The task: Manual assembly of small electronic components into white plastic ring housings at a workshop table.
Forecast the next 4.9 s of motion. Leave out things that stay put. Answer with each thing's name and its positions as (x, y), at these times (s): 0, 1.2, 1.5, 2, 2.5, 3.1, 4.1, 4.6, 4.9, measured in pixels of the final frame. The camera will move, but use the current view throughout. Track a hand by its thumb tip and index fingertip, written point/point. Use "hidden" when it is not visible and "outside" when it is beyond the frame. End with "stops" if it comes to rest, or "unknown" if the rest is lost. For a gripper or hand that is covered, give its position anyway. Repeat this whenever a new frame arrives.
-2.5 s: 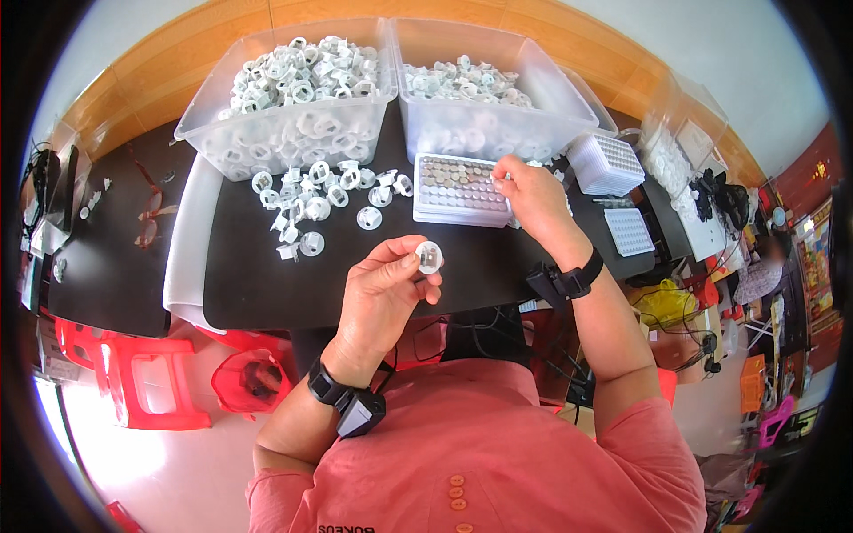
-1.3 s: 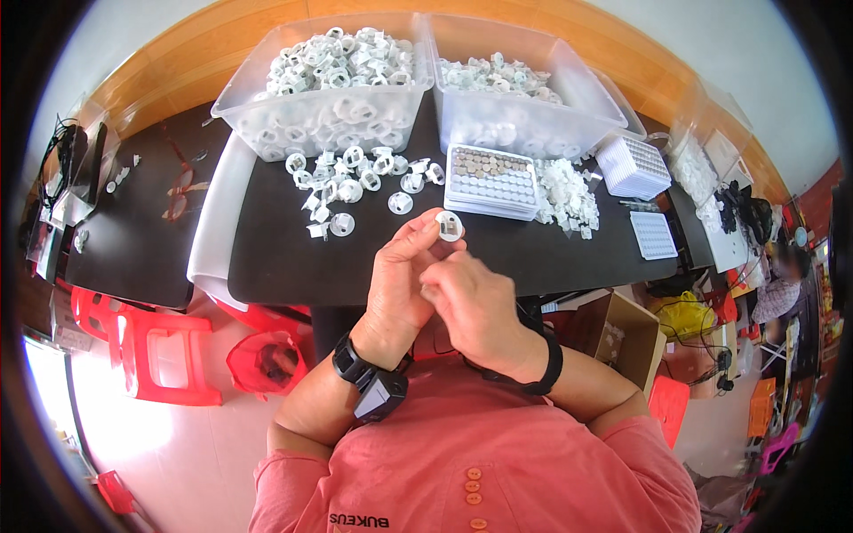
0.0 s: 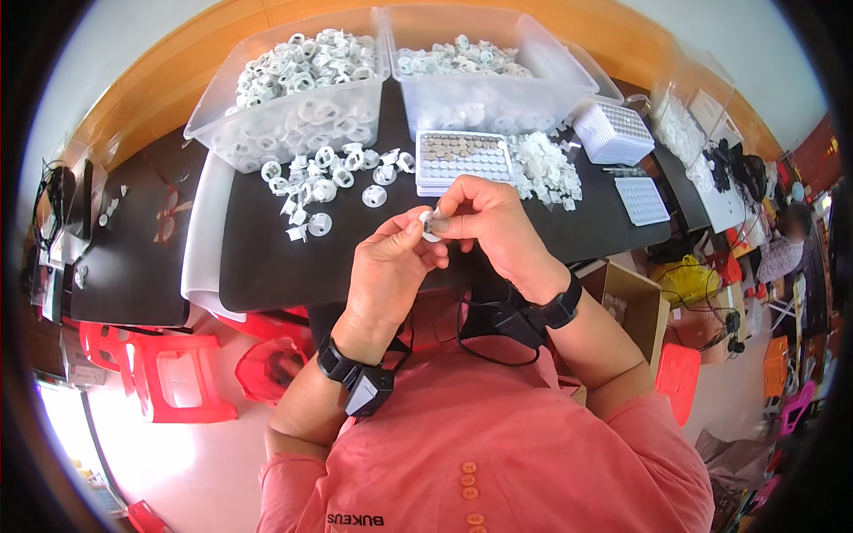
white plastic ring housing: (432, 227) (449, 226) (438, 227) (437, 236) (434, 239) (419, 236) (371, 191) (384, 200) (382, 198)
left hand: (412, 221)/(430, 213) (455, 240)/(449, 216) (436, 243)/(434, 217) (426, 244)/(433, 217) (420, 249)/(430, 220) (407, 244)/(414, 214) (355, 194)/(379, 182) (364, 202)/(387, 189) (363, 200)/(388, 189)
right hand: (437, 225)/(445, 219) (461, 231)/(466, 225) (446, 237)/(453, 234) (579, 216)/(578, 211) (578, 227)/(581, 219) (567, 226)/(568, 219) (380, 265)/(381, 262) (387, 274)/(394, 272) (393, 269)/(399, 259)

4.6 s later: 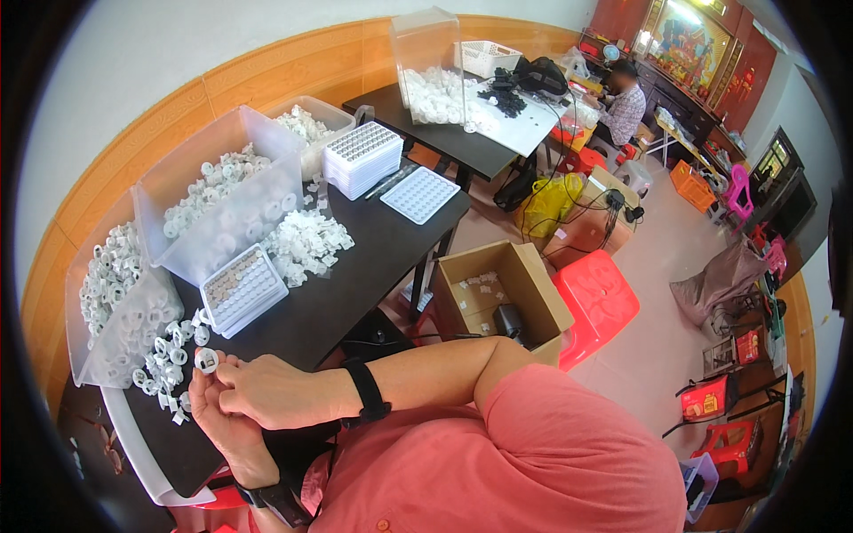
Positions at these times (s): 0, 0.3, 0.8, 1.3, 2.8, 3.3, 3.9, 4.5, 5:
white plastic ring housing: (207, 360) (204, 359) (237, 360) (236, 362) (240, 357) (233, 350) (237, 349) (232, 358) (238, 358)
left hand: (194, 371)/(204, 349) (193, 370)/(203, 350) (220, 371)/(235, 341) (224, 367)/(234, 340) (242, 368)/(236, 344) (232, 360)/(230, 337) stops
right hand: (241, 415)/(246, 409) (246, 407)/(243, 397) (231, 342)/(227, 334) (241, 349)/(231, 353) (243, 356)/(238, 354) (243, 355)/(240, 355) (247, 348)/(243, 343) (230, 354)/(227, 351) (237, 352)/(235, 351)

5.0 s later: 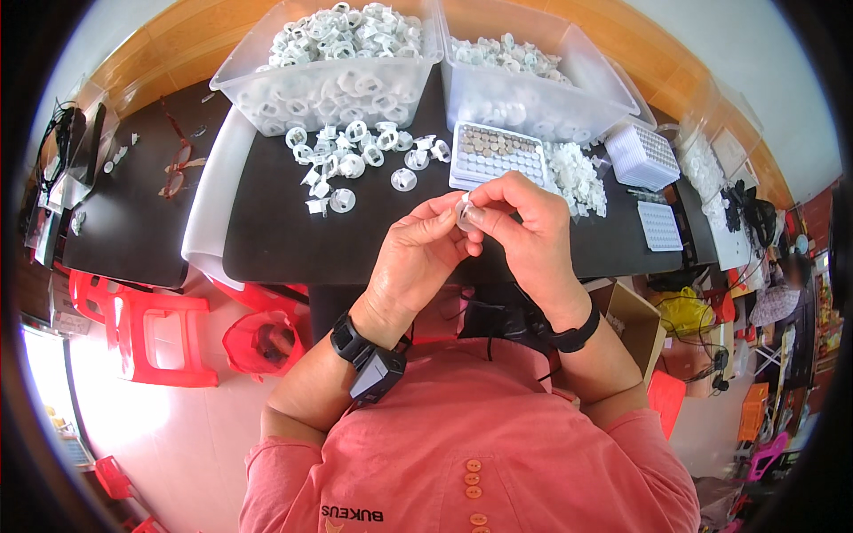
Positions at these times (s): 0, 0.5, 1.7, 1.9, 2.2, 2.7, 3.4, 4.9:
white plastic ring housing: (467, 215) (470, 216) (470, 221) (472, 223) (470, 222) (474, 210) (538, 73) hidden
white plastic ring housing: (404, 180) (404, 180) (404, 180) (404, 180) (404, 180) (404, 180) (404, 180) (426, 224)
left hand: (447, 208)/(471, 198) (450, 212)/(471, 200) (452, 216)/(471, 203) (453, 217)/(473, 204) (453, 216)/(473, 205) (454, 209)/(472, 197) (433, 213)/(453, 209) (386, 217)/(390, 197)
right hand: (477, 209)/(478, 208) (478, 212)/(479, 213) (479, 216)/(486, 205) (479, 212)/(484, 198) (473, 222)/(481, 205) (472, 213)/(485, 205) (544, 70)/(549, 69) (438, 224)/(441, 215)

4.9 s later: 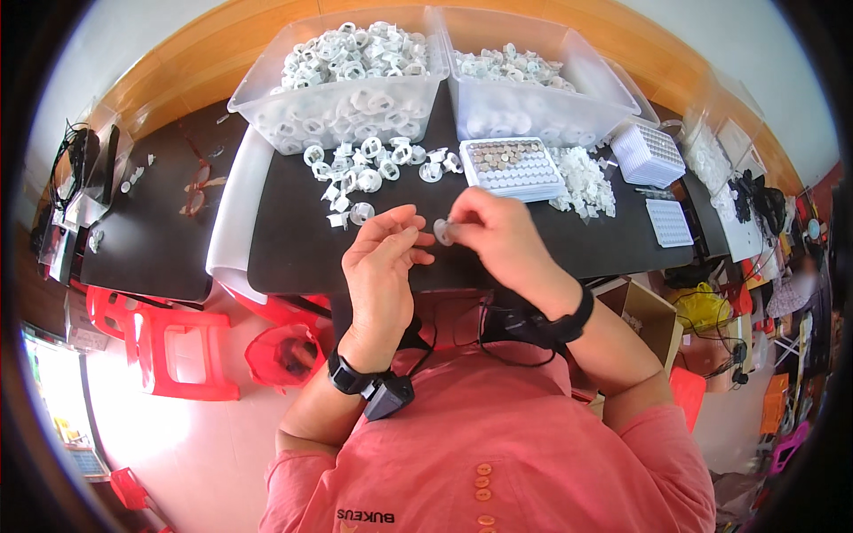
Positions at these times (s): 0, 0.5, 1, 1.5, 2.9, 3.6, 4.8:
white plastic ring housing: (444, 232) (481, 227) (491, 223) (500, 226) (493, 208) (499, 210) (466, 197)
silver button cell battery: hidden hidden hidden hidden (541, 152) (534, 152) (444, 264)
left hand: (405, 227)/(408, 208) (459, 217)/(472, 215) (468, 219)/(474, 217) (481, 223)/(495, 216) (476, 204)/(493, 201) (482, 208)/(498, 204) (444, 187)/(463, 193)
right hand: (455, 232)/(458, 224) (496, 221)/(494, 225) (497, 222)/(499, 219) (509, 218)/(517, 222) (534, 158)/(532, 156) (533, 160)/(527, 157) (455, 268)/(451, 257)

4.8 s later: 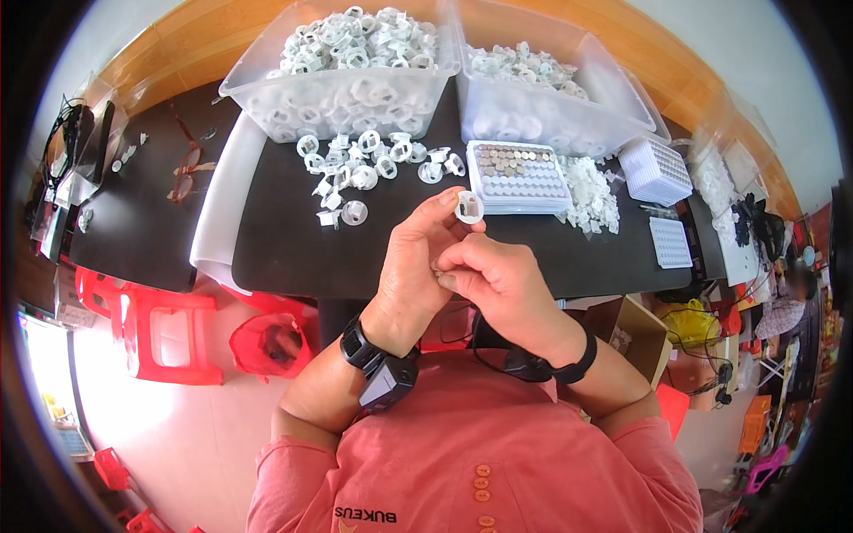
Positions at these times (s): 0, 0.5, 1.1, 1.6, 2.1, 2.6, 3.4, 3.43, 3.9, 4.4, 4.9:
white plastic ring housing: (468, 207) (476, 222) (481, 236) (474, 239) (496, 232) stops
silver button cell battery: (439, 274) (460, 255) (485, 232) hidden hidden hidden hidden hidden hidden hidden hidden
silver button cell battery: hidden hidden hidden hidden hidden hidden (536, 165) (536, 165) (519, 186) (496, 215) (498, 217)
left hand: (444, 192)/(464, 199) (457, 208)/(474, 211) (465, 229)/(480, 221) (458, 229)/(472, 222) (482, 218)/(497, 218) (471, 213)/(488, 212) (474, 221)/(488, 215) (474, 221)/(488, 215) (474, 219)/(489, 214) stops
right hand: (450, 279)/(446, 268) (453, 300)/(443, 287) (499, 245)/(493, 235) (476, 241)/(490, 240) (502, 225)/(507, 222) (527, 171)/(528, 166) (527, 174)/(527, 168) (528, 174)/(528, 169) (531, 172)/(535, 167) (504, 225)/(508, 214) (495, 230)/(500, 226)

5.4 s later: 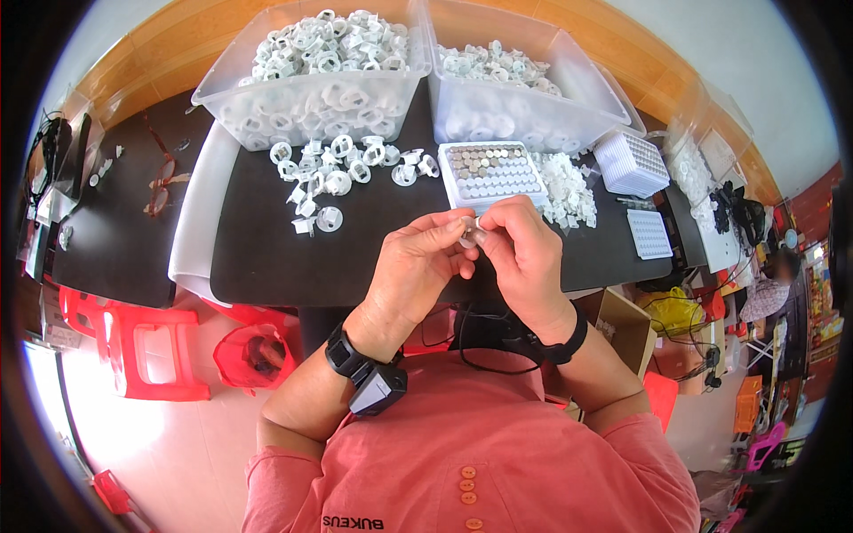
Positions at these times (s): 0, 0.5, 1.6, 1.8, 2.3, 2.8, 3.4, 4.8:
left hand: (453, 220)/(470, 215) (453, 219)/(472, 216) (451, 218)/(469, 214) (451, 218)/(469, 215) (453, 218)/(469, 215) (452, 219)/(468, 216) (448, 216)/(464, 215) (464, 243)/(467, 214)

